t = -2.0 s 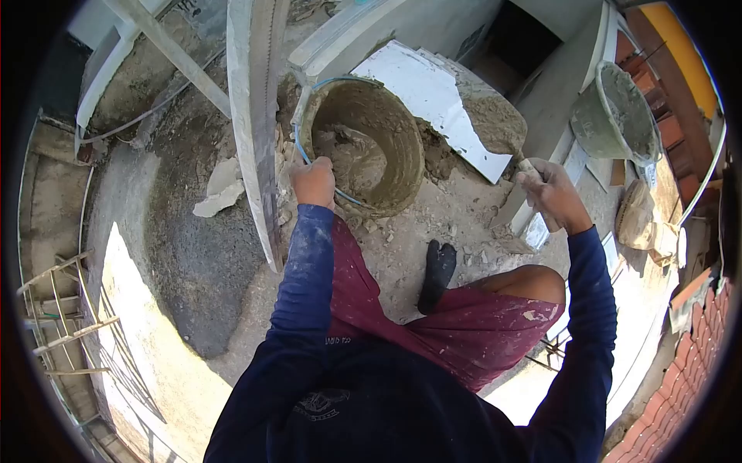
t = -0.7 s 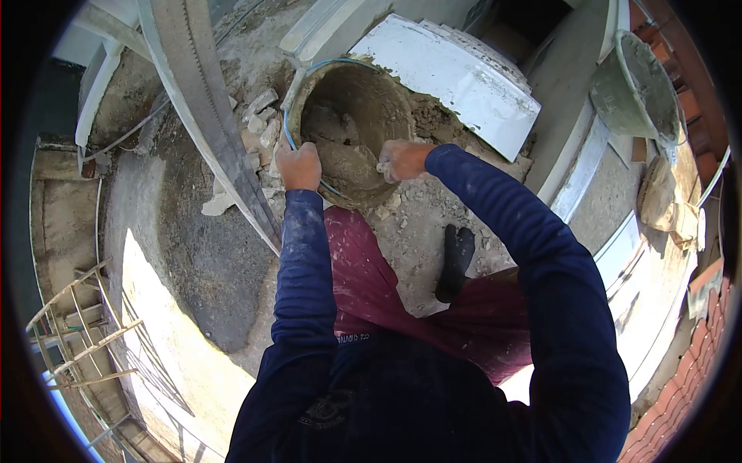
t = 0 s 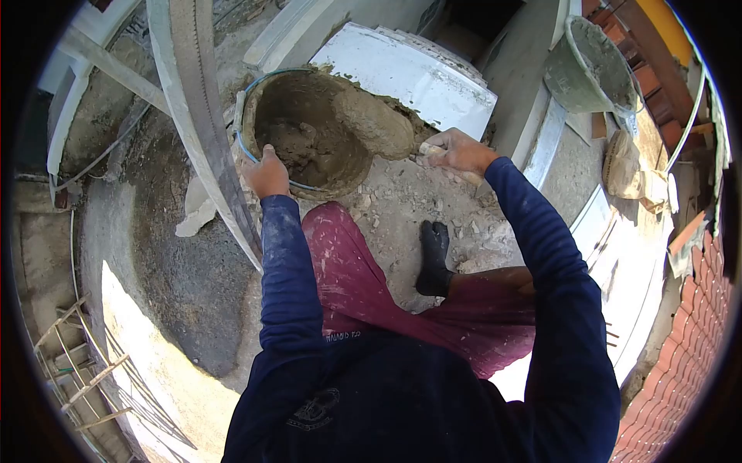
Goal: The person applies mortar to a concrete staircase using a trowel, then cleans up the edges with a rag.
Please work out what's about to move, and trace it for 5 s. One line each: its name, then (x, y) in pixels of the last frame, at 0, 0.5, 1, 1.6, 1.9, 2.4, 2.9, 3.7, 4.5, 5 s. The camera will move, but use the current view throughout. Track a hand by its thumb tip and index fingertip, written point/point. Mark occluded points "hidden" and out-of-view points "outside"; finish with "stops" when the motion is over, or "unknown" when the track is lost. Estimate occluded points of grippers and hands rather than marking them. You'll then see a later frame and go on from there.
wooden-handled trowel: (394, 133) (437, 142) (428, 141) (399, 110) (404, 127) (350, 113) (324, 136) (385, 170) (467, 168) (469, 166)
left hand: (267, 146)/(253, 146) (262, 147)/(248, 144) (265, 146)/(251, 144) (262, 151)/(249, 151) (263, 149)/(250, 150) (270, 154)/(256, 150) (277, 163)/(262, 154) (275, 149)/(256, 150) stops
right hand: (428, 161)/(428, 158) (460, 163)/(463, 158) (446, 156)/(451, 153) (416, 135)/(419, 134) (422, 144)/(426, 143) (392, 135)/(394, 132) (356, 170)/(359, 164) (409, 206)/(408, 210) (447, 183)/(454, 185) (452, 179)/(460, 182)

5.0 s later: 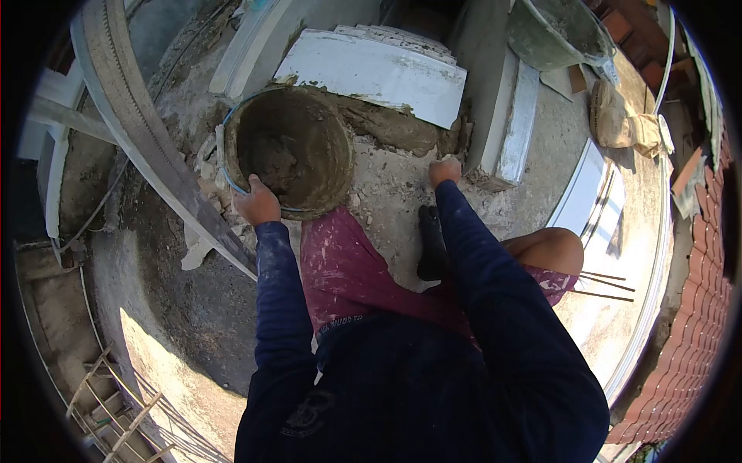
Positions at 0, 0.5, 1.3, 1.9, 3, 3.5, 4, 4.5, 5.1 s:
wooden-handled trowel: (449, 146) (433, 163) (445, 155) (325, 148) (305, 152) (300, 193) (390, 156) (440, 122) (408, 132)
left hand: (251, 175)/(235, 181) (253, 175)/(236, 185) (251, 174)/(234, 179) (265, 180)/(247, 182) (279, 195)/(256, 185) (266, 180)/(250, 178) (259, 178)/(242, 183) (257, 180)/(240, 185) (254, 180)/(236, 185)
right hand: (435, 162)/(443, 164) (405, 182)/(410, 184) (434, 183)/(438, 183) (365, 169)/(366, 162) (335, 170)/(339, 165) (329, 211)/(335, 209) (420, 184)/(421, 182) (460, 149)/(463, 148) (399, 160)/(405, 164)

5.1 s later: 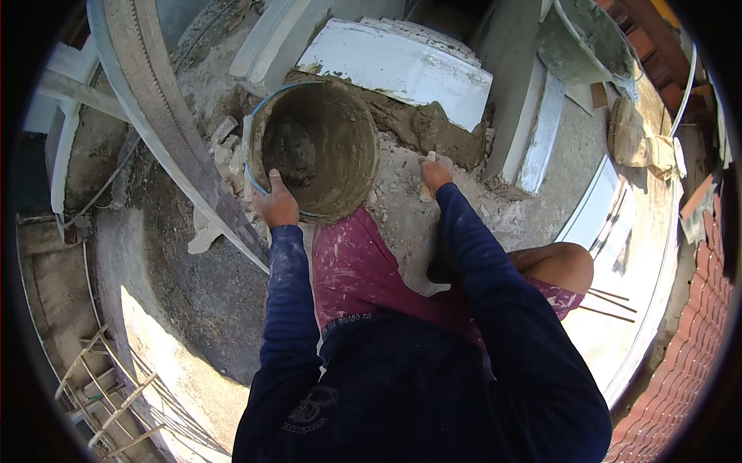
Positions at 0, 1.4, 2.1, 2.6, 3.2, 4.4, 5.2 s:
wooden-handled trowel: (431, 133) (486, 149) (486, 144) (468, 146) (413, 126) (480, 150) (487, 121)
right hand: (420, 160)/(426, 165) (465, 172)/(471, 176) (462, 170)/(472, 172) (443, 180)/(452, 178) (401, 162)/(409, 158) (453, 169)/(462, 172) (469, 132)/(472, 134)

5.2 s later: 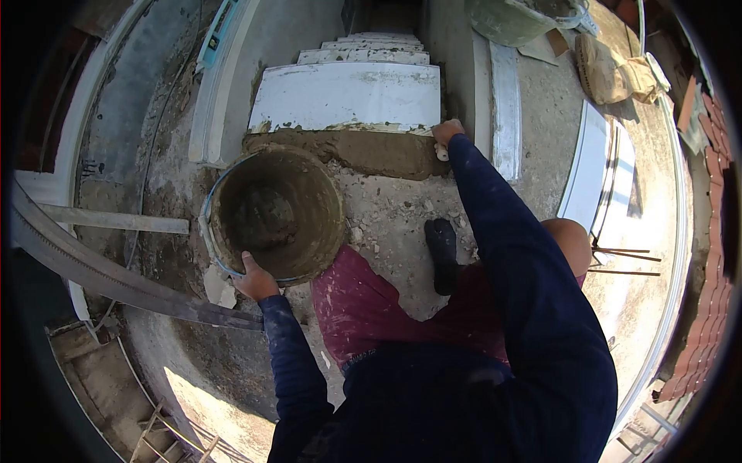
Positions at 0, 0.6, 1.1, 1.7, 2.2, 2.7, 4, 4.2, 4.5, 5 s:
wooden-handled trowel: (448, 116) (449, 128) (450, 98) (448, 116) (449, 94) (449, 91) (453, 90) (448, 93) (451, 94) (454, 103)
right hand: (433, 134)/(437, 135) (429, 152)/(439, 154) (437, 113)/(443, 116) (432, 140)/(441, 141) (435, 108)/(438, 114) (434, 106)/(439, 109) (437, 101)/(439, 104) (433, 105)/(436, 106) (436, 112)/(439, 113) (437, 116)/(440, 118)

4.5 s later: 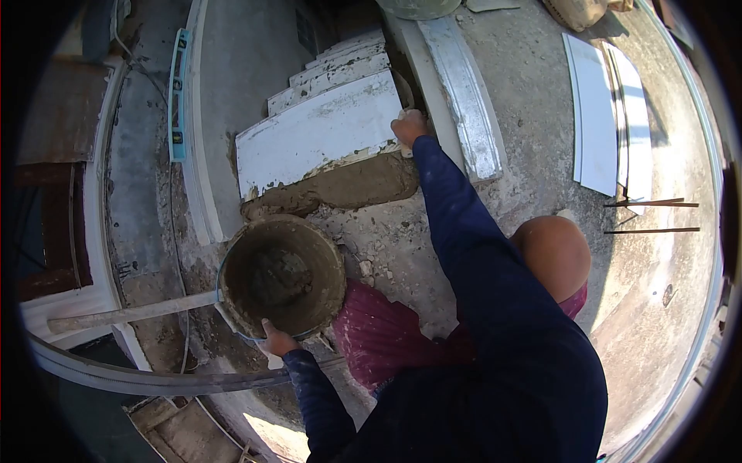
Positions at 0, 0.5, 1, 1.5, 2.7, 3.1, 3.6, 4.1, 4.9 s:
mortar bucket with blue handle: (281, 279) (279, 279) (277, 280) (281, 278) (277, 280) (278, 283) (286, 286) (280, 287) (341, 284)
wooden-handled trowel: (405, 97) (408, 108) (395, 98) (407, 122) (409, 124) (342, 182) (291, 279) (287, 249) (351, 285)
left hand: (262, 319)/(257, 324) (261, 319)/(261, 323) (259, 319)/(260, 323) (261, 319)/(263, 323) (262, 319)/(257, 323) (265, 318)/(260, 322) (277, 318)/(270, 317) (271, 320)/(261, 313) (321, 309)/(319, 301)
right hand: (395, 123)/(401, 122) (394, 130)/(401, 129) (375, 123)/(385, 122) (386, 146)/(394, 148) (397, 151)/(405, 153) (357, 215)/(367, 211) (318, 286)/(320, 279) (326, 241)/(323, 232) (372, 259)/(362, 251)

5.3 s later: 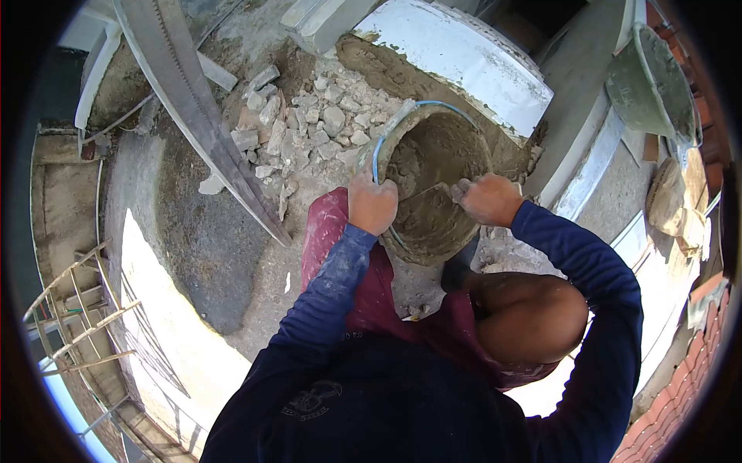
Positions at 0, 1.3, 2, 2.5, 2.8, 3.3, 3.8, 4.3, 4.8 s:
mortar bucket with blue handle: (431, 182) (405, 189) (402, 202) (358, 121) (317, 100) (326, 99) (337, 100) (321, 96) (322, 100)
wooden-handled trowel: (427, 199) (425, 205) (451, 75) (479, 70) (365, 81) (313, 89) (316, 108) (305, 78) (311, 63)
left hand: (384, 183)/(384, 167) (363, 202)/(355, 188) (358, 223)/(351, 200) (310, 147)/(301, 123) (279, 108)/(269, 96) (288, 76)/(269, 78) (306, 65)/(283, 68) (282, 70)/(263, 74) (285, 56)/(265, 70)
right hand: (470, 205)/(466, 193) (472, 234)/(480, 237) (478, 104)/(485, 102) (494, 120)/(497, 125) (420, 114)/(425, 104) (351, 91)/(352, 87) (348, 119)/(347, 116) (356, 88)/(347, 76) (367, 50)/(362, 39)

